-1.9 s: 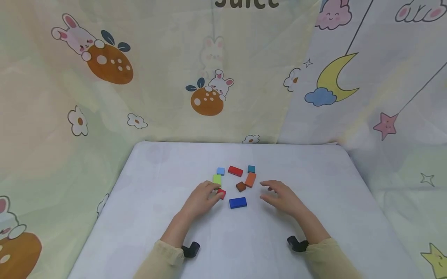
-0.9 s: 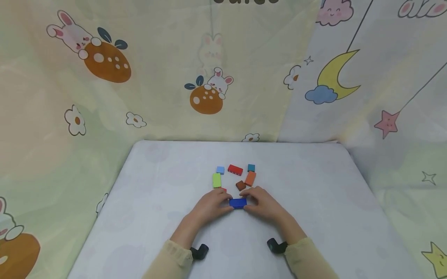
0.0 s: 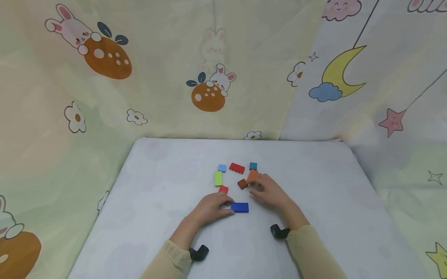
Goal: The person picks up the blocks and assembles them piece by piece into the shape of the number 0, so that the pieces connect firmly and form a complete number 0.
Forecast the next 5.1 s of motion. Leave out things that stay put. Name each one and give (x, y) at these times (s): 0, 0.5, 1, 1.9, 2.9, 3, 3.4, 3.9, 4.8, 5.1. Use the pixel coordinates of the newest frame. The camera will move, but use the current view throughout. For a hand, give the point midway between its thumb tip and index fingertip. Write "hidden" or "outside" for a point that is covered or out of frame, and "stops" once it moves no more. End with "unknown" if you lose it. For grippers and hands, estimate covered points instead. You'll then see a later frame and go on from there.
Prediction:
small brown block: (242, 184) (242, 184) (242, 184) (252, 194) (252, 200) stops
small red block: (223, 190) (223, 190) (223, 190) (223, 190) (223, 190) (223, 190) (223, 190) (223, 190) (223, 194) (224, 199)
left hand: (236, 210) (236, 210) (236, 210) (236, 210) (236, 210) (236, 209) (231, 198) (225, 191) (225, 197) (225, 201)
right hand: (249, 190) (246, 184) (246, 184) (256, 196) (255, 202) stops

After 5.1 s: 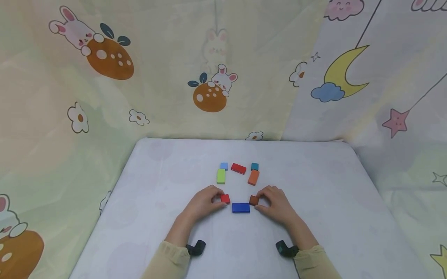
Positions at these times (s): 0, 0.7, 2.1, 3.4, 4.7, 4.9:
long orange block: (254, 177) (254, 177) (253, 178) (253, 181) (254, 187) (254, 187)
right hand: (257, 203) (258, 203) (259, 180) (257, 182) (258, 187) (258, 185)

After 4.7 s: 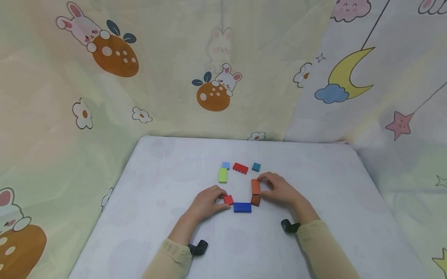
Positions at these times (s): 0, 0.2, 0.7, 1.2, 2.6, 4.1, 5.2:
long lime green block: (223, 176) (223, 176) (223, 176) (223, 176) (223, 176) (228, 185) (229, 185)
left hand: (230, 203) (230, 203) (230, 203) (230, 204) (223, 175) (228, 186) (229, 190)

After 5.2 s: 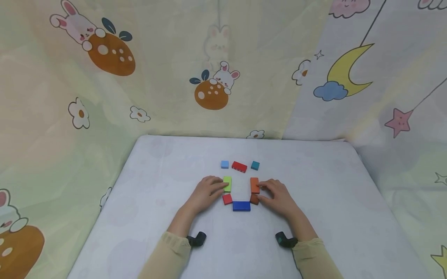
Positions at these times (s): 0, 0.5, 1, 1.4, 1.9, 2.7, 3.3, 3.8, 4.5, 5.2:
small teal block: (255, 165) (255, 165) (255, 165) (255, 165) (255, 165) (255, 165) (251, 170) stops
right hand: (258, 192) (258, 192) (258, 192) (262, 184) (263, 166) (260, 166) (256, 171) (254, 172) (254, 172) (258, 172)

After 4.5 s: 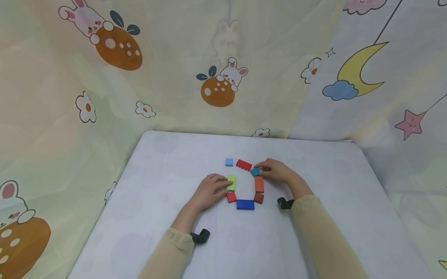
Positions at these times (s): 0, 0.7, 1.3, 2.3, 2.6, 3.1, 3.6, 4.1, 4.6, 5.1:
small light blue block: (229, 162) (229, 162) (229, 162) (229, 162) (230, 162) (230, 162) (231, 163) (233, 166) (235, 169) (235, 171)
left hand: (232, 188) (233, 188) (232, 188) (225, 165) (229, 162) (231, 163) (232, 164) (235, 168) (236, 170) (237, 171)

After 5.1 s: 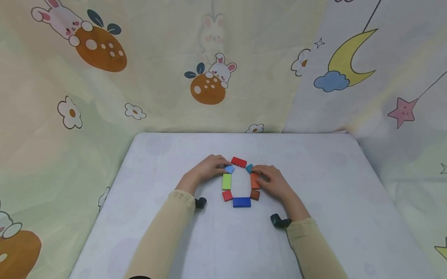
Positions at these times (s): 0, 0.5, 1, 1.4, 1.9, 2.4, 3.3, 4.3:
right hand: (255, 175) (255, 175) (255, 176) (255, 175) (255, 174) (250, 157) (243, 163) (243, 164)

